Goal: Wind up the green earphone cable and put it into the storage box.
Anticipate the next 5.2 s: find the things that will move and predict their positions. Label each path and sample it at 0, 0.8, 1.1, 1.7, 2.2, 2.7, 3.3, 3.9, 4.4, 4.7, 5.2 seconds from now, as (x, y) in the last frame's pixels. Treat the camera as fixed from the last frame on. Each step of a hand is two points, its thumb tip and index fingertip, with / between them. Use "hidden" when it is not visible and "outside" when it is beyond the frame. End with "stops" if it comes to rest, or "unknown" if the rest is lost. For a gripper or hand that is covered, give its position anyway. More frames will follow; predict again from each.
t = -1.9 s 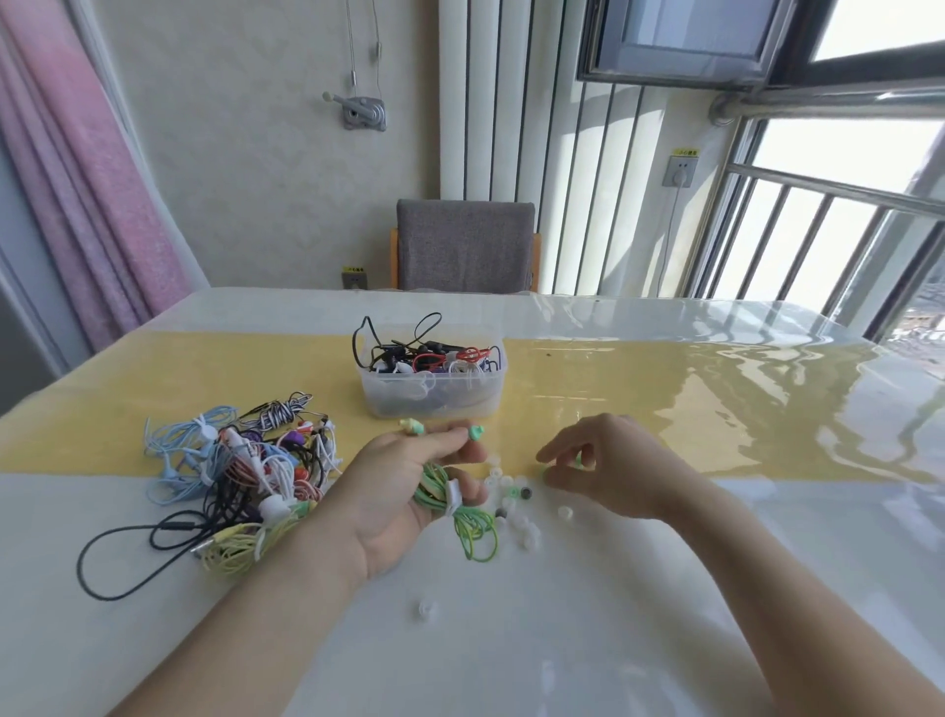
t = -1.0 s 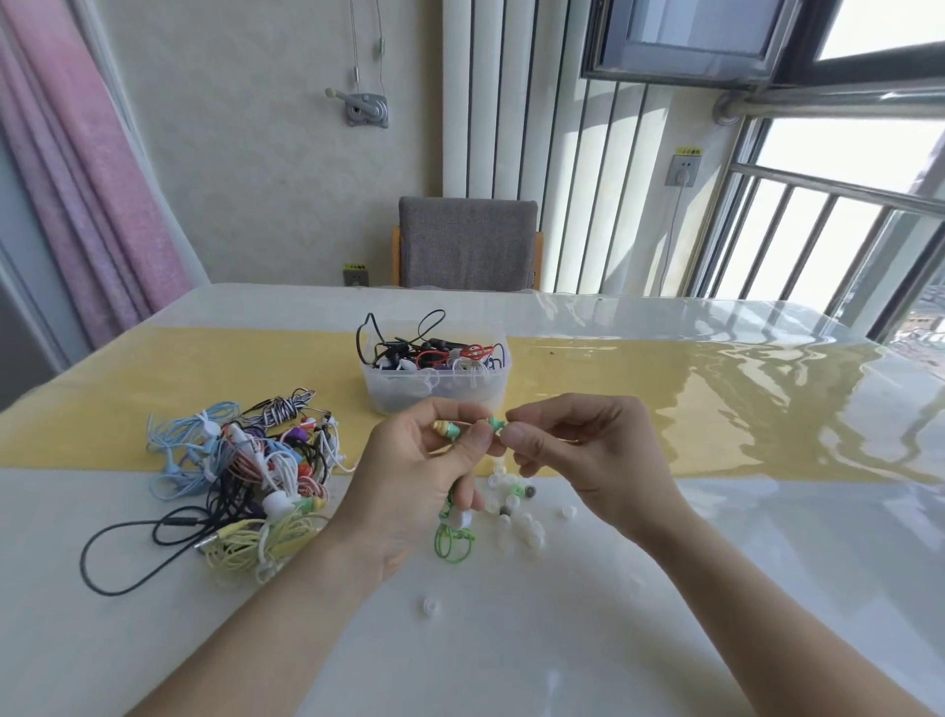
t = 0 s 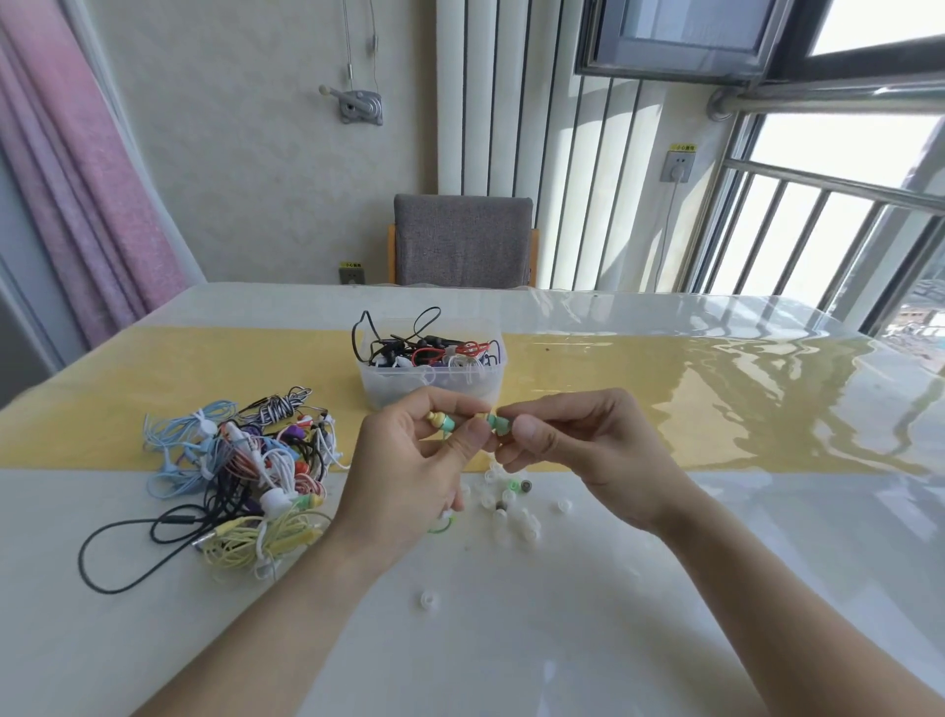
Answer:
green earphones with coiled cable: (444, 516) (443, 523) (450, 438) (452, 527) (468, 535) (475, 539) (455, 513) (443, 514) (452, 442) (461, 528) (465, 521)
left hand: (484, 422)/(481, 415) (486, 437)/(484, 434) (489, 432)/(490, 432) (488, 422)/(496, 431) (490, 431)/(489, 449) (491, 434)/(492, 451) (486, 426)/(472, 428) (494, 442)/(478, 435) (496, 434)/(487, 434) (487, 422)/(490, 436) (482, 420)/(485, 421)
right hand: (519, 431)/(497, 421) (514, 449)/(493, 438) (517, 448)/(499, 436) (506, 453)/(494, 444) (499, 438)/(483, 427) (501, 439)/(486, 432) (498, 428)/(498, 430) (497, 445)/(485, 438) (500, 441)/(481, 439) (500, 429)/(494, 430) (492, 431)/(488, 407)

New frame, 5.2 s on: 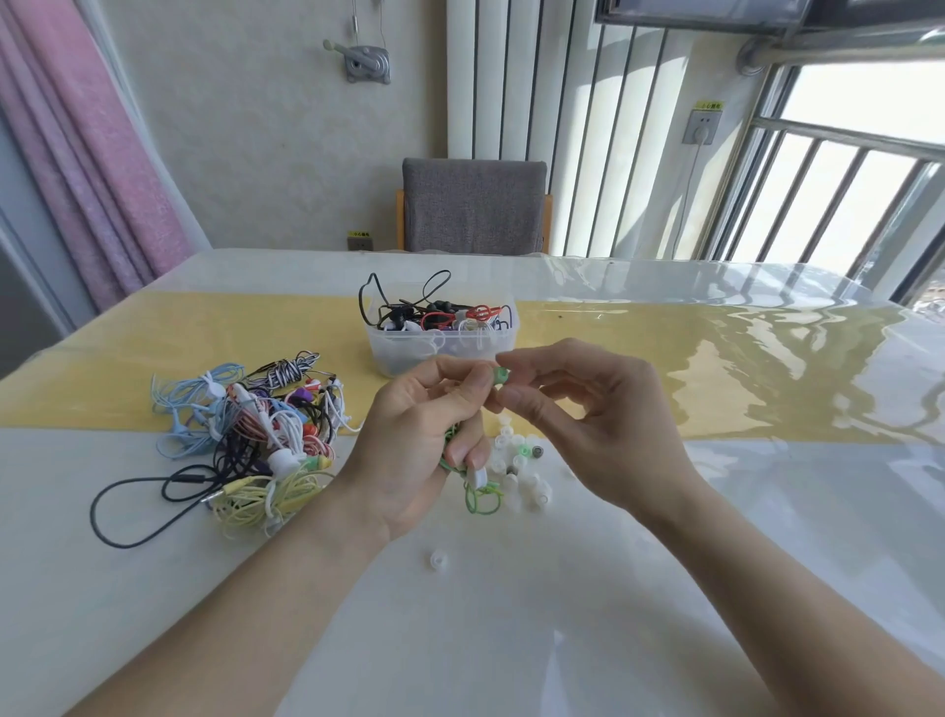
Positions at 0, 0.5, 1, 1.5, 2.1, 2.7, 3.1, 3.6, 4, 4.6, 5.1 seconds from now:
green earphones with coiled cable: (475, 482) (472, 481) (463, 482) (460, 399) (471, 463) (503, 465) (478, 450) (479, 364) (476, 364) (475, 386) (474, 442)
green silicone ear tip: (502, 375) (507, 379) (503, 397) (493, 379) (482, 358) (486, 354) (489, 351) (475, 340) (463, 332) (470, 354) (478, 380)
green silicone ear tip: hidden hidden hidden hidden hidden (549, 352) (539, 362) (518, 374) (520, 377) (516, 401) (510, 420)
left hand: (494, 379)/(497, 382) (495, 385)/(504, 380) (493, 395)/(494, 394) (508, 391)/(507, 388) (478, 376)/(490, 357) (498, 407)/(527, 368) (498, 389)/(499, 343) (507, 380)/(486, 325) (504, 378)/(490, 310) (500, 400)/(500, 346) (498, 424)/(504, 378)
right hand: (504, 391)/(500, 367) (515, 387)/(516, 368) (505, 405)/(507, 402) (527, 397)/(508, 401) (586, 427)/(578, 419) (558, 372)/(549, 353) (548, 373)/(542, 362) (530, 390)/(518, 377) (537, 387)/(513, 375) (534, 414)/(510, 397) (516, 417)/(509, 409)

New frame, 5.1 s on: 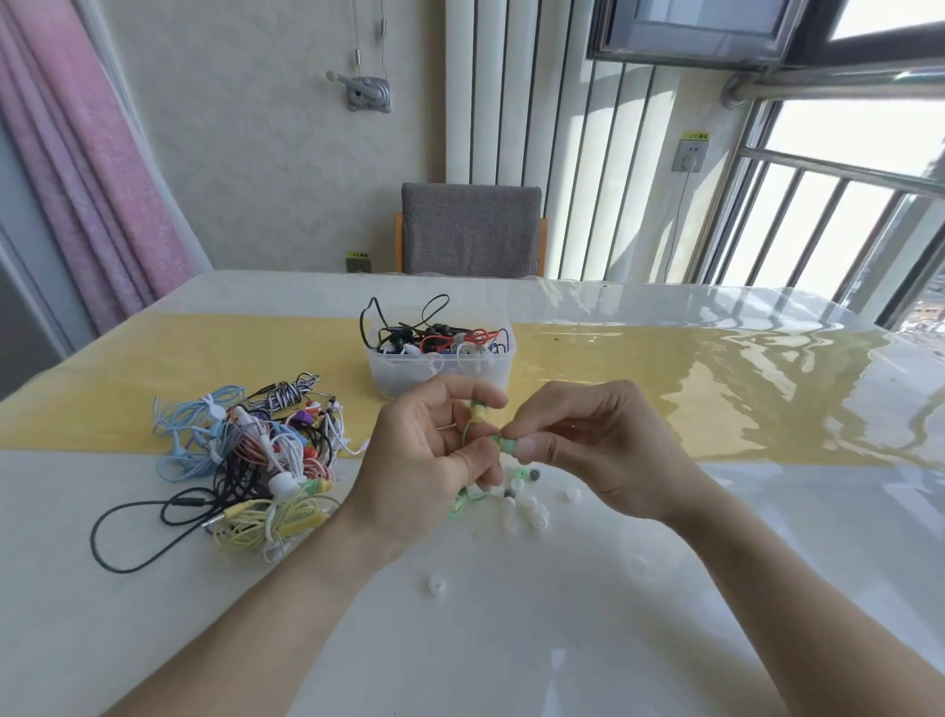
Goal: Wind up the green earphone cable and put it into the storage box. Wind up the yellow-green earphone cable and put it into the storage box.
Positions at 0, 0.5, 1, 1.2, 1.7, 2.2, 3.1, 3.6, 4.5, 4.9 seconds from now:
green earphones with coiled cable: (472, 466) (487, 424) (466, 407) (465, 409) (466, 406) (473, 411) (489, 274) (488, 271) hidden hidden
green silicone ear tip: (477, 405) (461, 396) (445, 386) (447, 387) (448, 381) hidden hidden hidden hidden hidden
green silicone ear tip: (508, 445) (506, 432) (497, 416) (498, 415) (505, 412) (499, 422) hidden hidden hidden hidden
black earphone cable: (375, 325) (375, 325) (375, 325) (375, 325) (375, 325) (375, 325) (401, 329) (381, 317) (424, 316) (442, 315)
left hand: (496, 448)/(501, 403) (484, 420)/(517, 394) (474, 419)/(472, 373) (478, 418)/(475, 375) (484, 416)/(475, 369) (479, 418)/(490, 365) (383, 301)/(380, 291) (344, 303)/(340, 305) (435, 321)/(433, 330) (422, 307)/(439, 292)
right hand: (513, 442)/(507, 433) (515, 446)/(492, 423) (507, 427)/(500, 415) (508, 421)/(504, 417) (523, 413)/(508, 404) (512, 429)/(492, 426) (477, 273)/(482, 275) (477, 273)/(498, 282) (479, 314)/(474, 321) (471, 283)/(463, 286)

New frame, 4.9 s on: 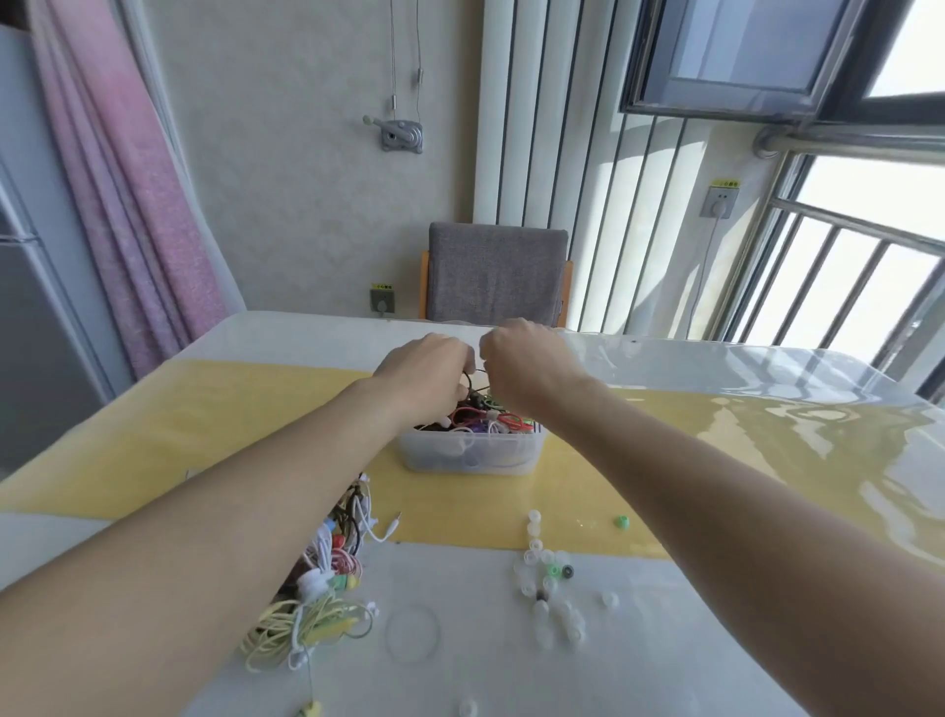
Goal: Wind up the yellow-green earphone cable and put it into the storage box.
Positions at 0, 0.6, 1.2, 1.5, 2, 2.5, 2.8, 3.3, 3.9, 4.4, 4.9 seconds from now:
yellow-green earphones with coiled cable: (303, 628) (286, 630) (470, 524) (545, 481) (546, 521) (546, 492) (553, 488) (609, 461) (576, 504) (544, 529) (545, 522)
white earphones with bundled cable: (313, 577) (313, 577) (436, 584) (526, 548) (512, 547) (513, 520) (523, 533) (522, 534) (430, 551) (374, 532) (374, 532)
black earphone cable: (472, 384) (421, 406) stops
left hand: (453, 380)/(471, 363) (328, 487)/(318, 503) (469, 456)/(469, 466) (553, 488)/(542, 459) (539, 519)/(538, 484) (514, 502)/(521, 456) (520, 515)/(531, 466) (530, 541)/(526, 482) (458, 503)/(425, 450) (572, 544)/(573, 505) (551, 514)/(556, 493)
right hand: (505, 360)/(496, 361) (312, 656)/(337, 598) (497, 450)/(498, 464) (584, 412)/(576, 427) (551, 490)/(552, 458) (563, 502)/(551, 453) (567, 497)/(559, 468) (611, 462)/(612, 439) (574, 503)/(578, 481) (602, 502)/(556, 491) (575, 503)/(573, 502)

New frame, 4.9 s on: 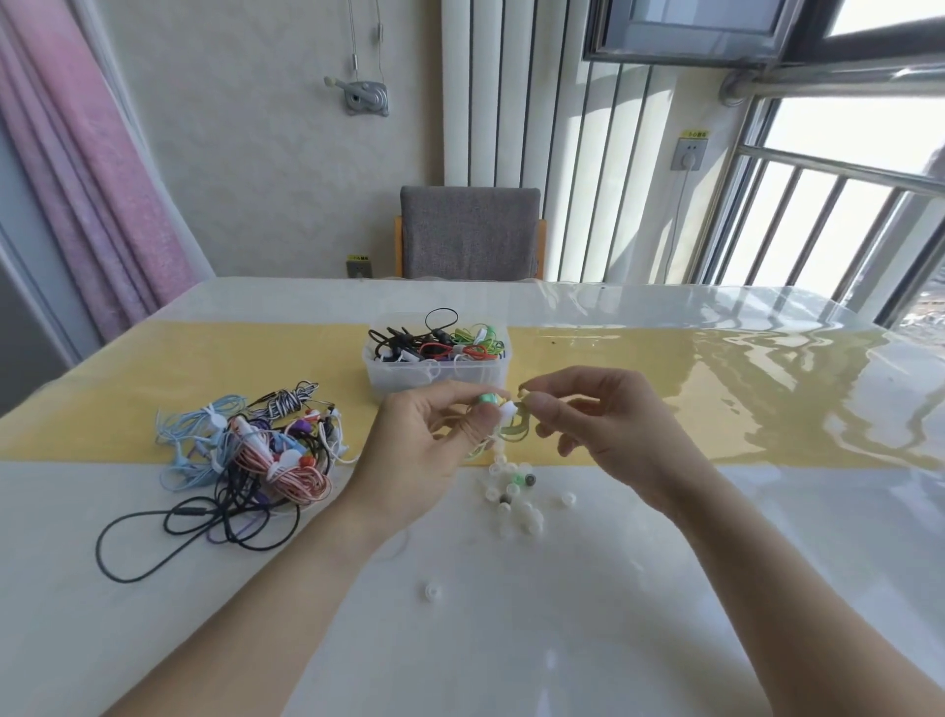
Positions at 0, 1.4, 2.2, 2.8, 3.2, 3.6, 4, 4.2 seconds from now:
yellow-green earphones with coiled cable: (499, 420) (513, 502) (521, 472) (518, 460) (516, 459) (514, 462) (510, 467) (508, 467)
white silicone ear tip: hidden hidden (541, 393) (515, 406) (514, 405) (513, 409) (509, 413) (503, 414)
left hand: (502, 409)/(509, 396) (514, 440)/(526, 441) (502, 413)/(507, 404) (499, 409)/(504, 399) (494, 404)/(500, 394) (495, 409)/(499, 401) (495, 412)/(497, 403) (489, 411)/(487, 401)
right hand: (528, 403)/(526, 403) (569, 498)/(562, 496) (550, 389)/(540, 402) (526, 398)/(511, 410) (526, 398)/(511, 407) (521, 396)/(510, 412) (513, 403)/(509, 416) (511, 407)/(504, 417)

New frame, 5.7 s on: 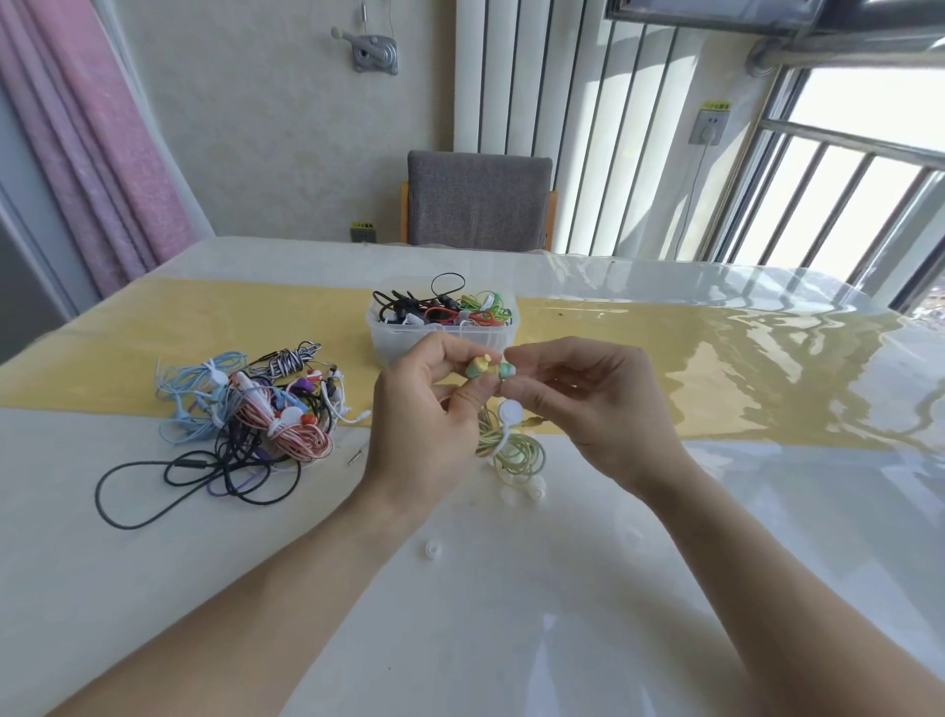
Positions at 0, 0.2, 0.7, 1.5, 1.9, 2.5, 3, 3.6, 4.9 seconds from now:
yellow-green earphones with coiled cable: (509, 442) (512, 442) (500, 444) (496, 477) (512, 456) (511, 461) (509, 473) (512, 462) (500, 404)
white silicone ear tip: (508, 368) (509, 369) (499, 369) (511, 411) (512, 395) (515, 393) (521, 411) (516, 398) hidden
white silicone ear tip: hidden hidden hidden hidden (544, 372) (518, 372) (519, 391) (510, 379) (480, 361)
left hand: (492, 373)/(492, 362) (494, 370)/(497, 359) (485, 369)/(492, 374) (512, 388)/(515, 396) (510, 368)/(534, 382) (508, 366)/(499, 385) (517, 384)/(496, 397) (513, 377)/(497, 392) (472, 348)/(490, 343)
right hand: (508, 389)/(509, 364) (516, 383)/(516, 369) (527, 365)/(521, 358) (542, 476)/(534, 476) (553, 379)/(538, 373) (525, 381)/(515, 366) (530, 398)/(510, 391) (517, 381)/(518, 380) (486, 457)/(490, 349)

